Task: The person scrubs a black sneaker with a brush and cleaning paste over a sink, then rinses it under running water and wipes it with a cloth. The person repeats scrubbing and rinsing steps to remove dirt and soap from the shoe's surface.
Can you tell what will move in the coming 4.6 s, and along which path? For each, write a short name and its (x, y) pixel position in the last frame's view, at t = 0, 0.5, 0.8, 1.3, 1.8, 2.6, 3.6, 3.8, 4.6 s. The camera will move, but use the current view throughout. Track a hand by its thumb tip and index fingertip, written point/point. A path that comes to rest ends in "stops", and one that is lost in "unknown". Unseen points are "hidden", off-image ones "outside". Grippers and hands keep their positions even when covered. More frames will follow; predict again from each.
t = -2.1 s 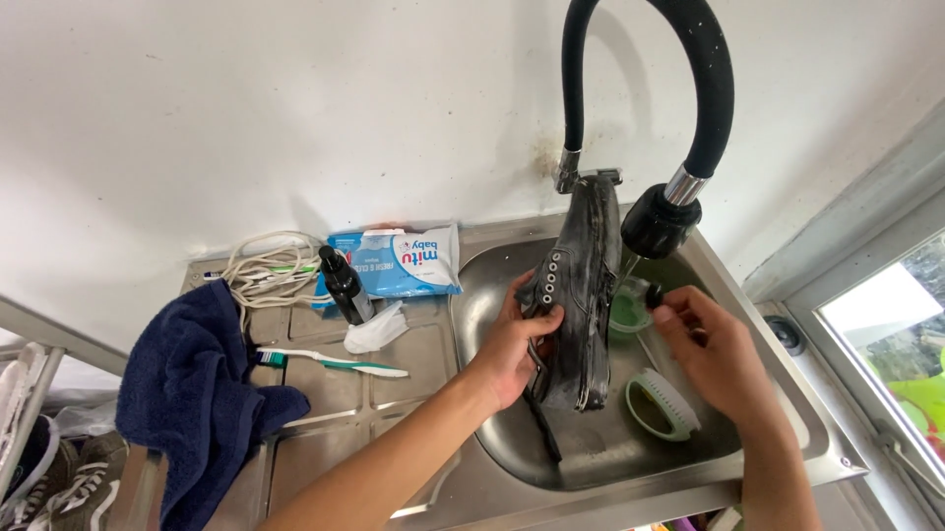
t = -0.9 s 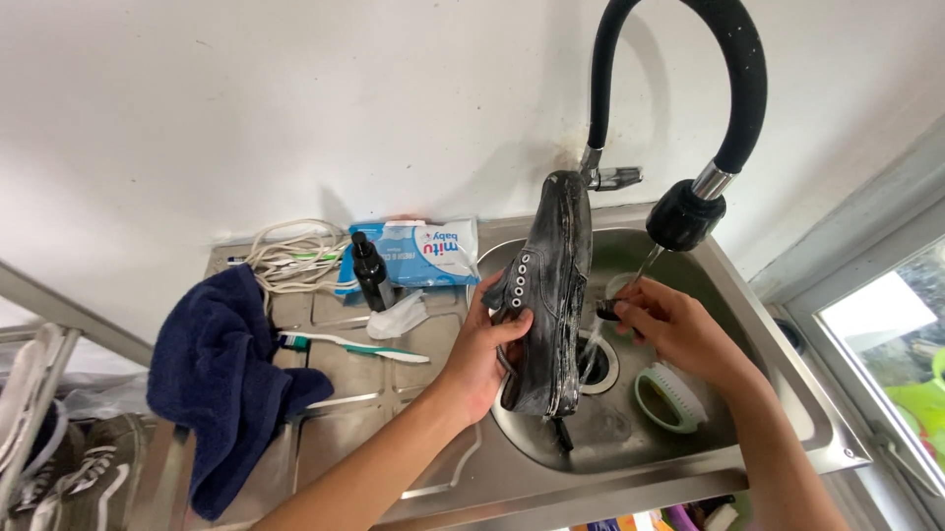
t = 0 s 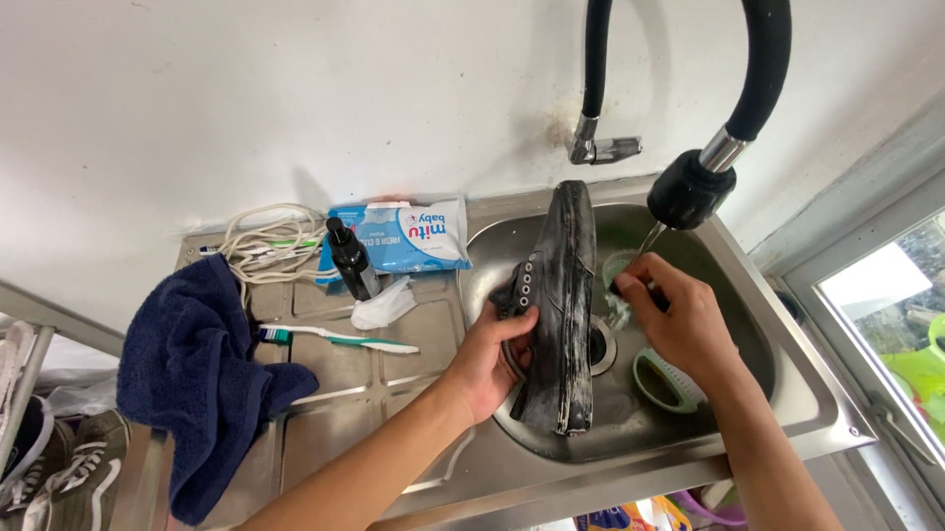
black sneaker: (557, 310) (558, 318) (560, 322) (557, 309) (617, 281) (606, 274) (495, 309) (482, 336) (443, 354)
black long-handled brush: (647, 295) (646, 297) (646, 300) (656, 287) (705, 309) (690, 327) (597, 388) (583, 390) (555, 372)
left hand: (537, 311)/(522, 291) (534, 316)/(521, 293) (538, 320)/(526, 294) (535, 316)/(524, 288) (594, 279)/(583, 244) (594, 262)/(577, 233) (456, 278)/(461, 248) (439, 300)/(446, 274) (420, 319)/(441, 279)
right hand: (623, 282)/(625, 290) (616, 282)/(625, 285) (615, 286)/(625, 290) (632, 291)/(630, 262) (680, 259)/(675, 243) (654, 271)/(659, 256) (589, 360)/(601, 343) (584, 360)/(590, 351) (630, 126)/(618, 135)

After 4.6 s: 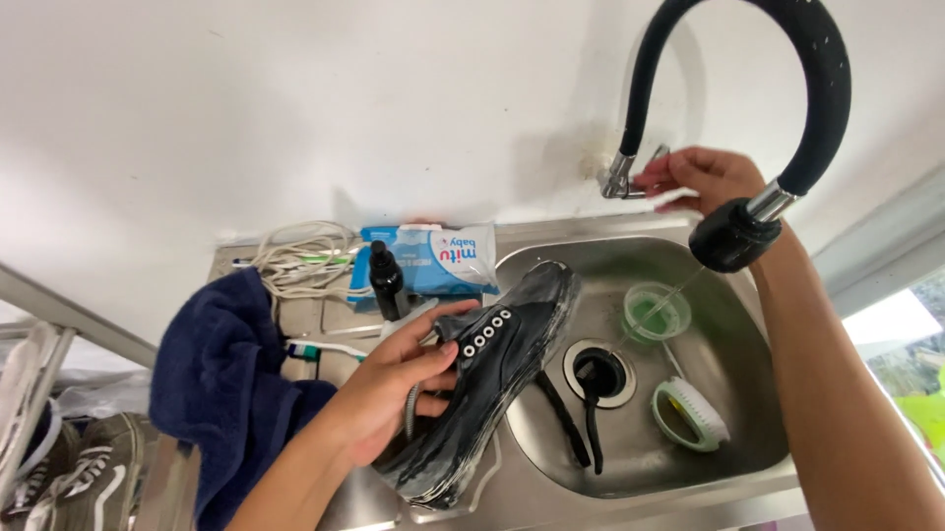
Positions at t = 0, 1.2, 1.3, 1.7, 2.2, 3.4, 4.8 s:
black sneaker: (480, 383) (475, 397) (473, 399) (473, 395) (473, 395) (521, 389) (535, 387)
pale green scrub brush: (688, 414) (664, 310) (666, 315) (660, 310) (646, 306) (576, 357) (569, 428)
left hand: (460, 347)/(479, 307) (463, 365)/(480, 318) (452, 359)/(467, 319) (454, 358)/(469, 317) (455, 357)/(477, 316) (533, 338)/(544, 303) (537, 339)/(559, 312)
right hand: (666, 166)/(653, 174) (662, 285)/(661, 278) (646, 287)/(653, 281) (646, 291)/(657, 274) (646, 309)/(670, 309) (569, 380)/(583, 341) (546, 442)/(585, 441)

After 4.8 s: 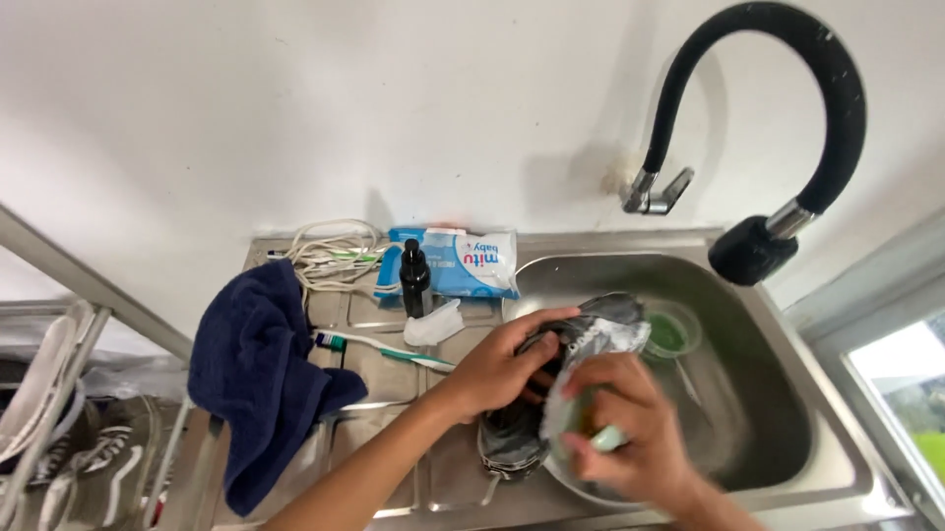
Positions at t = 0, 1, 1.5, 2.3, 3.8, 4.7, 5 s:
black sneaker: (554, 383) (552, 375) (547, 374) (523, 382) (592, 411) (578, 446) (589, 452)
pale green scrub brush: (588, 420) (631, 323) (673, 343) (615, 366) (668, 346) (631, 395) (632, 392)
left hand: (559, 336)/(580, 314) (542, 327)/(560, 304) (538, 327)/(554, 297) (556, 372)/(570, 340) (575, 405)/(560, 397) (582, 435)/(563, 444) outside/(590, 428)
right hand: (564, 434)/(601, 437) (623, 307)/(653, 345) (738, 294)/(692, 320) (605, 338)/(616, 363) (635, 364)/(670, 344) (610, 409)/(640, 394) (618, 400)/(633, 387)

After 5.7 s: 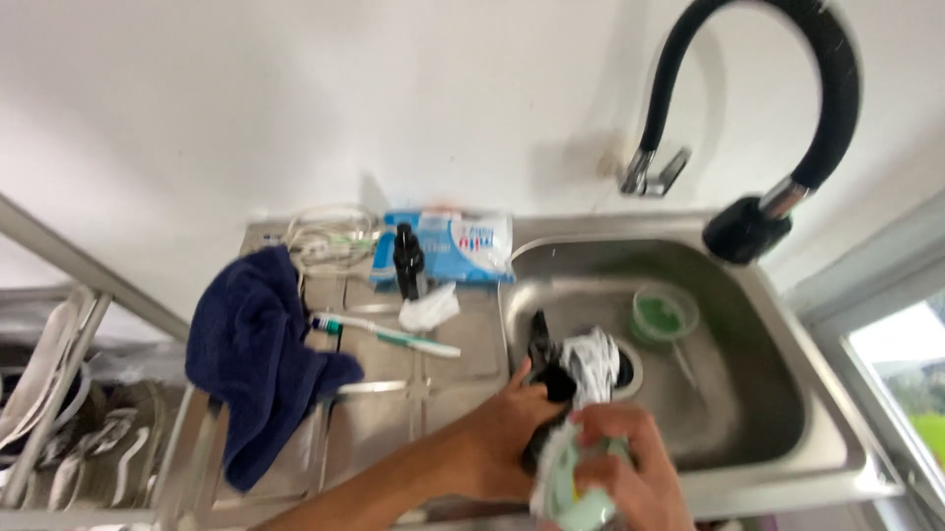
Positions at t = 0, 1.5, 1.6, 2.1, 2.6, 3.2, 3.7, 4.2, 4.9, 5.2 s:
black sneaker: (576, 398) (597, 415) (593, 421) (600, 424) (600, 418) (606, 430) (566, 419) (550, 417) (574, 429) (571, 413)
pale green scrub brush: (573, 476) (630, 462) (648, 415) (649, 459) (636, 489) (741, 336) (657, 394) (675, 382) (640, 391) (671, 381)
left hand: (558, 484)/(556, 447) outside/(563, 478) outside/(541, 474) outside/(527, 473) (557, 528)/(536, 486) (507, 530)/(529, 494) (486, 491)/(534, 429) (487, 447)/(453, 421) (606, 391)/(555, 416) (575, 376)/(524, 405)
right hand: (540, 510)/(582, 493) (641, 407)/(632, 403) (623, 471)/(642, 406) (641, 464)/(639, 442) (627, 451)/(636, 456) (746, 331)/(738, 314) (652, 372)/(644, 376) (697, 346)/(676, 361) (628, 394)/(659, 399) (647, 380)/(682, 376)

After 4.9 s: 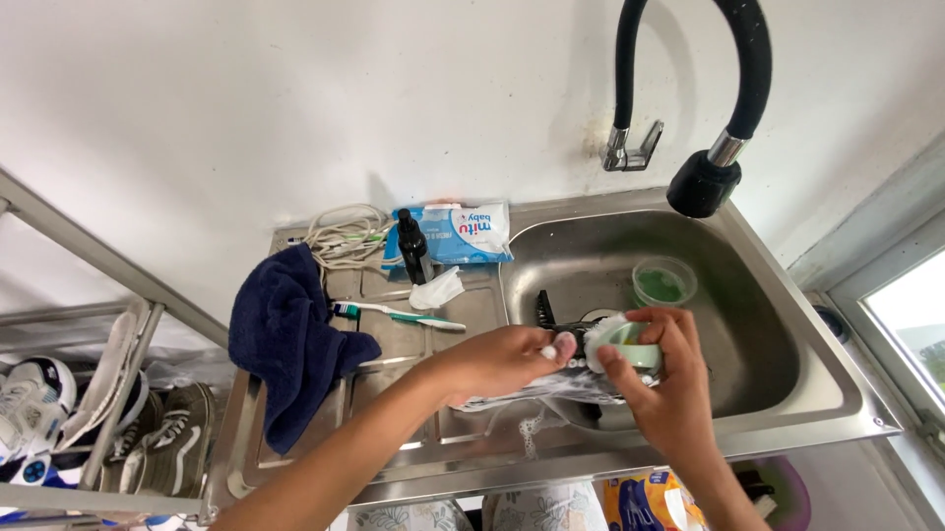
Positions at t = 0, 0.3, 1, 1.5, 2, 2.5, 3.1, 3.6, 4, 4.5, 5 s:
black sneaker: (554, 376) (554, 366) (542, 345) (542, 357) (533, 383) (542, 378) (552, 382) (547, 392) (548, 384) (553, 379) (555, 419)
pale green scrub brush: (620, 348) (647, 337) (620, 350) (576, 414) (626, 400) (624, 433) (673, 375) (649, 447) (667, 436) (662, 386) (641, 394)
left hand: (580, 341)/(537, 367) (557, 334)/(511, 360) (537, 316)/(513, 357) (540, 323)/(507, 360) (556, 344)/(509, 374) (553, 343)/(558, 330) (553, 341)/(556, 328) (562, 351)/(563, 338) (557, 347)/(556, 327) (553, 348)/(557, 327) (553, 367)/(568, 353)
right hand: (609, 351)/(638, 354) (626, 338)/(657, 332) (573, 370)/(589, 364) (548, 406)/(582, 403) (613, 397)/(633, 399) (606, 438)/(637, 432) (639, 399)/(656, 399) (602, 453)/(635, 464) (657, 419)/(672, 425) (632, 386)/(646, 396) (623, 385)/(648, 393)

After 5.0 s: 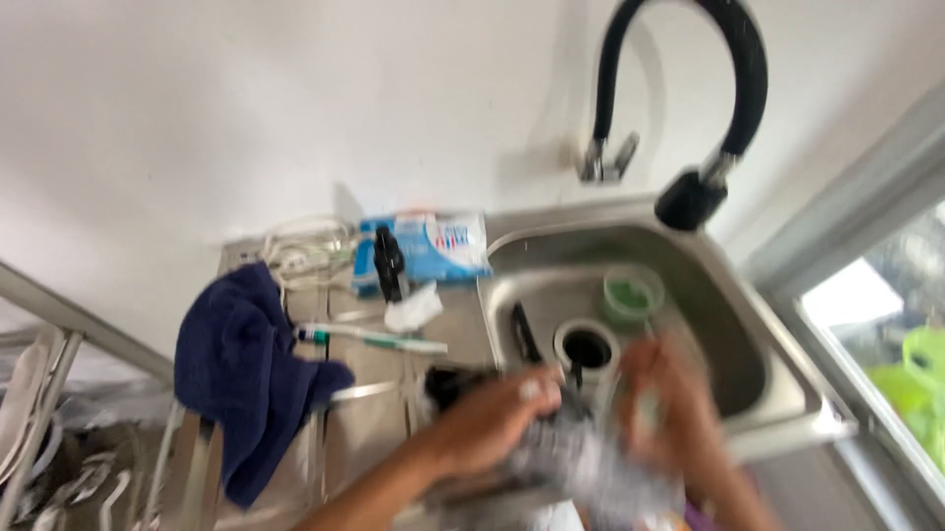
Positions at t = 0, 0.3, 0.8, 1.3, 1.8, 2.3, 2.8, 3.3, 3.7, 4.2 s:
black sneaker: (554, 442) (552, 450) (512, 467) (528, 455) (524, 448) (542, 439) (532, 444) (532, 438) (531, 443) (536, 448)
pale green scrub brush: (638, 410) (640, 431) (577, 505) (615, 383) (577, 426) (620, 383) (589, 503) (545, 503) (624, 393) (598, 440)
left hand: (553, 389)/(559, 370) (569, 408)/(577, 397) (584, 410)/(534, 399) (581, 364)/(586, 393) (567, 355)/(550, 386) (568, 359)/(566, 387) (579, 372)/(594, 376) (572, 361)/(591, 369) (573, 361)/(590, 367) (580, 373)/(589, 383)
right hand: (621, 403)/(643, 409) (632, 426)/(658, 432) (601, 494)/(592, 465) (582, 409)/(629, 376) (563, 422)/(593, 415) (579, 422)/(608, 403) (576, 482)/(586, 489) (552, 491)/(578, 500) (627, 410)/(634, 382) (558, 421)/(578, 436)

